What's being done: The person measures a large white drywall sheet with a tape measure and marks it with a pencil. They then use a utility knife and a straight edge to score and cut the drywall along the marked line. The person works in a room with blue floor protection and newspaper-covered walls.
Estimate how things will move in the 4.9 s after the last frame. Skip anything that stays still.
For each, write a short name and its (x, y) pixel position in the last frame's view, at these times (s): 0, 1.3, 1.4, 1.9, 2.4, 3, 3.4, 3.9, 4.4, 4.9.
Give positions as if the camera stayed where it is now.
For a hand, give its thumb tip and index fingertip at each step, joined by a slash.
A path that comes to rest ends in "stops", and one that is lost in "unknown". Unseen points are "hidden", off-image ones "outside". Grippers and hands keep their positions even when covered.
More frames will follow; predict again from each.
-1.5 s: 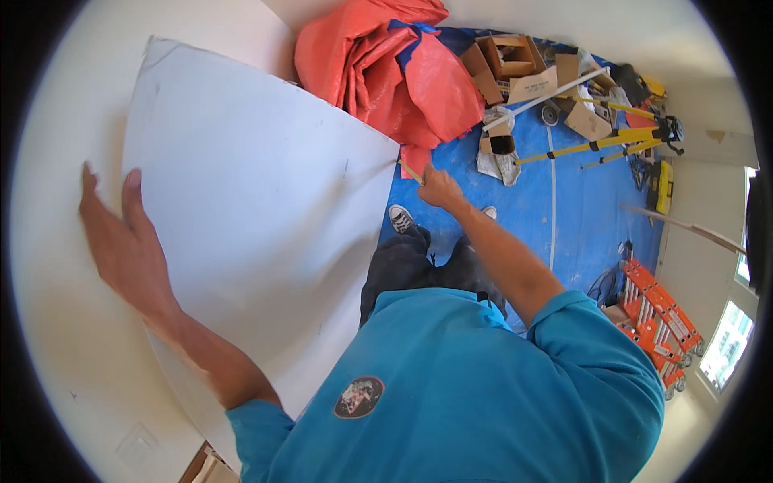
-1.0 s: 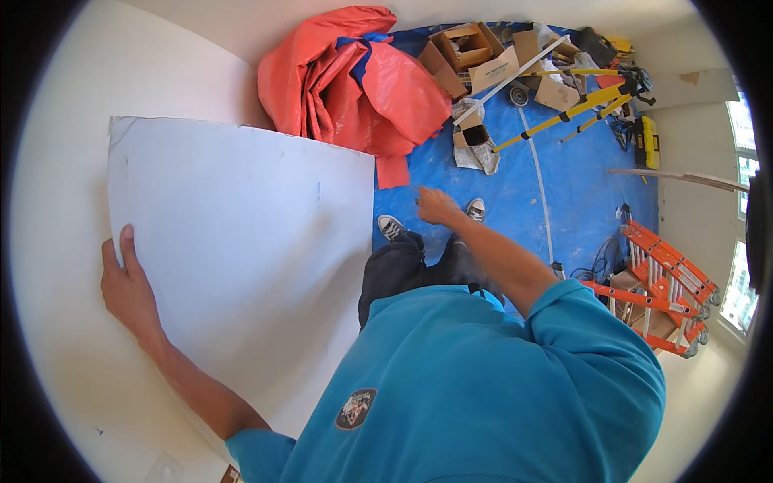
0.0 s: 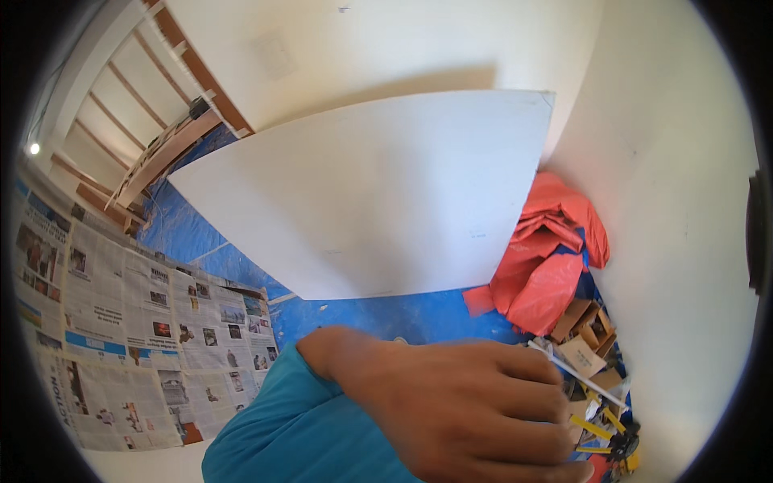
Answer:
red tape measure: hidden hidden hidden hidden (382, 455) (397, 456) (407, 456) outside (532, 480) outside
left hand: outside/(564, 480) (412, 459)/(411, 463) (421, 452)/(425, 455) (443, 451)/(447, 448) (468, 465)/(470, 460) (499, 406)/(501, 398) (516, 431)/(513, 424) outside/(482, 482) (524, 469)/(526, 463) (540, 474)/(541, 469)
right hand: (486, 402)/(485, 408) (468, 335)/(468, 333) (471, 336)/(470, 333) (419, 351)/(425, 347) (382, 441)/(385, 433) (373, 361)/(373, 356) (395, 437)/(399, 430) outside/(461, 481) (393, 403)/(385, 398) outside

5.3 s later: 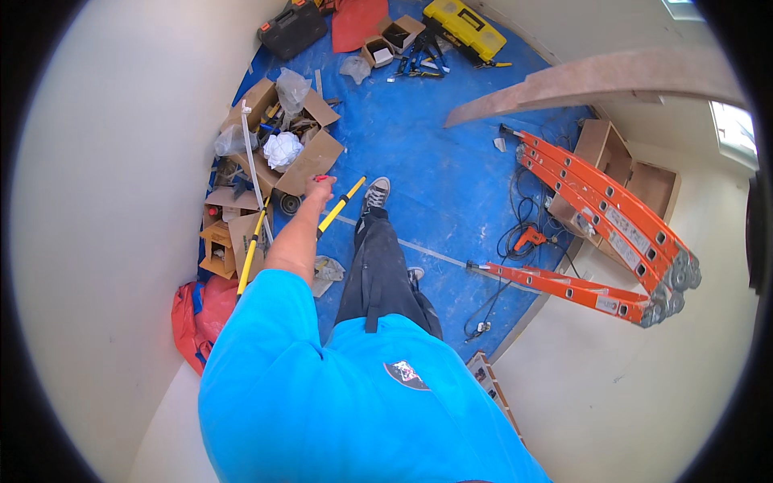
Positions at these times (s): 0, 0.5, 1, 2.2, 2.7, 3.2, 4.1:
red tape measure: (321, 180) (282, 165) (281, 144) hidden hidden hidden hidden
yellow pencil: hidden hidden hidden hidden (268, 394) outside outside
left hand: (337, 179)/(322, 176) (295, 175)/(272, 171) (378, 177)/(368, 172) (469, 337)/(467, 331) (428, 347)/(431, 342) (408, 389)/(406, 384) (405, 408)/(405, 402)
right hand: (465, 371)/(457, 374) (498, 341)/(491, 343) (460, 338)/(454, 336) (327, 333)/(326, 320) (270, 401)/(271, 396) outside outside

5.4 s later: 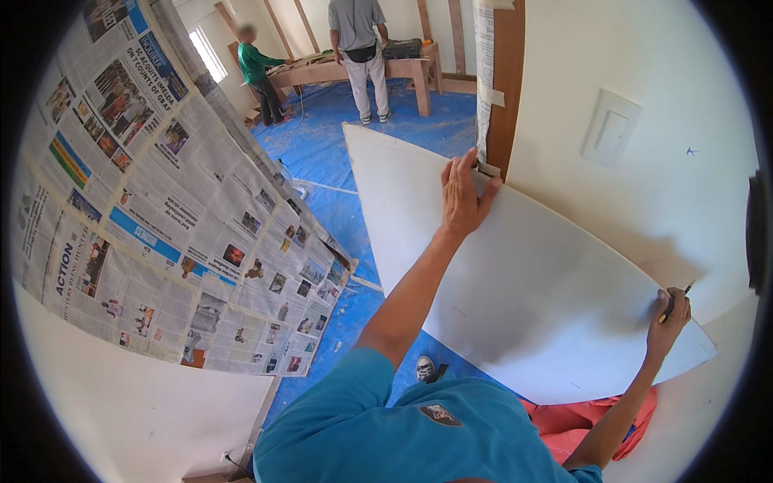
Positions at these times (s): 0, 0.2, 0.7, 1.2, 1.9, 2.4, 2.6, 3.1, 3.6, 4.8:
large white drywall sheet: (507, 284) (507, 284) (507, 284) (507, 284) (507, 284) (507, 284) (507, 284) (507, 284) (497, 272) (485, 290)
yellow pencil: (674, 304) (674, 304) (671, 305) (673, 304) (673, 306) (673, 306) (673, 305) (676, 306) (629, 245) hidden
left hand: (498, 181)/(473, 150) (495, 176)/(472, 148) (494, 175)/(471, 148) (494, 176)/(472, 147) (495, 176)/(473, 148) (495, 176)/(472, 148) (495, 176)/(473, 148) (498, 177)/(475, 148) (483, 181)/(472, 151) (442, 165)/(430, 164)
right hand: (665, 294)/(671, 292) (665, 295)/(670, 292) (663, 294)/(669, 291) (663, 293)/(670, 291) (664, 295)/(670, 292) (663, 294)/(669, 292) (663, 294)/(669, 292) (666, 292)/(672, 289) (615, 230)/(621, 226) (620, 243)/(618, 247)

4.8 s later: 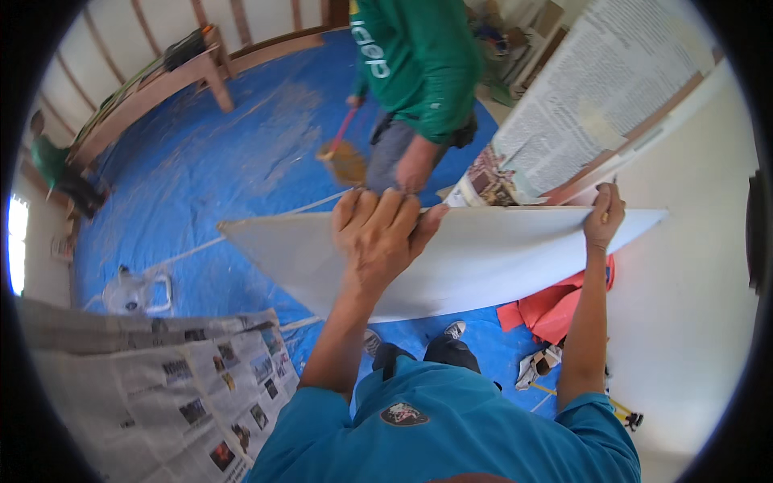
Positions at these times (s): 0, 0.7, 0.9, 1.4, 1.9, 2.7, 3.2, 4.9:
large white drywall sheet: (441, 260) (444, 257) (447, 256) (449, 259) (440, 267) (514, 269) (543, 277) (501, 258)
left hand: (438, 206)/(414, 211) (442, 207)/(413, 208) (443, 209)/(416, 207) (445, 210)/(417, 208) (446, 220)/(420, 213) (417, 199)/(381, 182) (442, 209)/(396, 191) (371, 147)/(344, 139)
right hand: (607, 189)/(599, 188) (609, 185)/(598, 189) (609, 186)/(599, 190) (611, 190)/(603, 195) (619, 202)/(613, 200) (584, 177)/(581, 183) (576, 171)/(574, 178) (375, 466)/(375, 467)

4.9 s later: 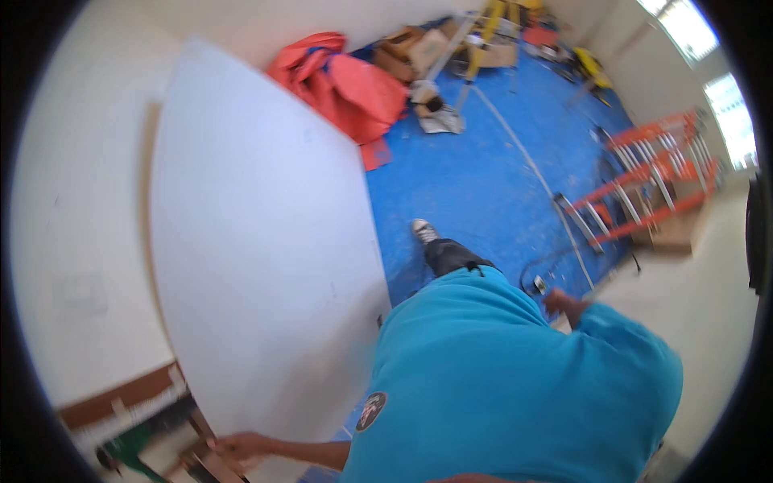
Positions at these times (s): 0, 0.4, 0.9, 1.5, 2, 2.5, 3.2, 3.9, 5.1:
large white drywall sheet: (272, 260) (266, 282) (261, 337) (272, 379) (282, 413) stops
yellow pencil: hidden hidden hidden (229, 428) (232, 413) (235, 411) (233, 406) (219, 433) (191, 402)
left hand: (210, 439)/(214, 439) (213, 439)/(219, 435) (249, 455)/(248, 474) (309, 438)/(308, 448) (474, 370)/(478, 364) (441, 375)/(443, 369) (454, 374)/(458, 367) (468, 361)/(471, 358) (389, 416)/(395, 410)
right hand: (541, 310)/(543, 307) (498, 264)/(501, 264) (424, 221)/(428, 219) (231, 434)/(212, 438) (230, 423)/(214, 417) (231, 419)/(213, 410) (228, 413)/(211, 406) (216, 447)/(205, 439) (196, 408)/(196, 395)

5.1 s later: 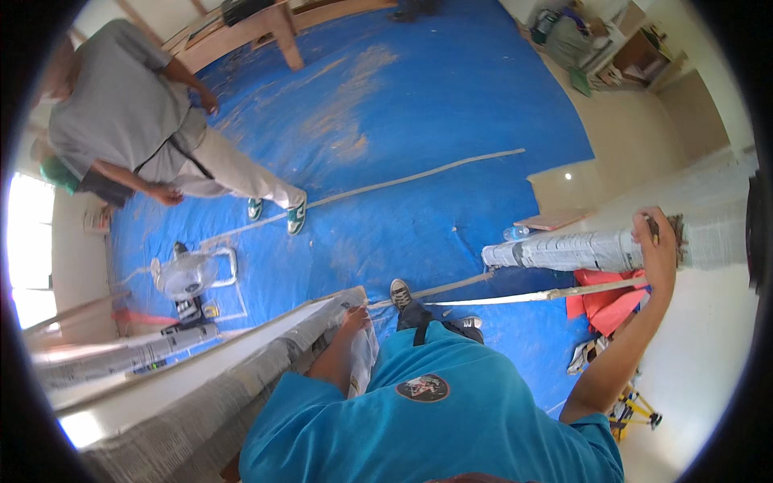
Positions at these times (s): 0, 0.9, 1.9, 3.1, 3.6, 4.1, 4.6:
yellow pencil: (653, 229) (652, 333) (684, 251) (659, 222) stops
left hand: (364, 303)/(364, 306) (353, 293)/(357, 296) (364, 280)/(367, 283) (377, 302)/(377, 298) (370, 299)/(368, 298) stops
right hand: (638, 216)/(639, 218) (669, 303)/(668, 293) (681, 232)/(673, 224) (648, 209)/(647, 206) stops

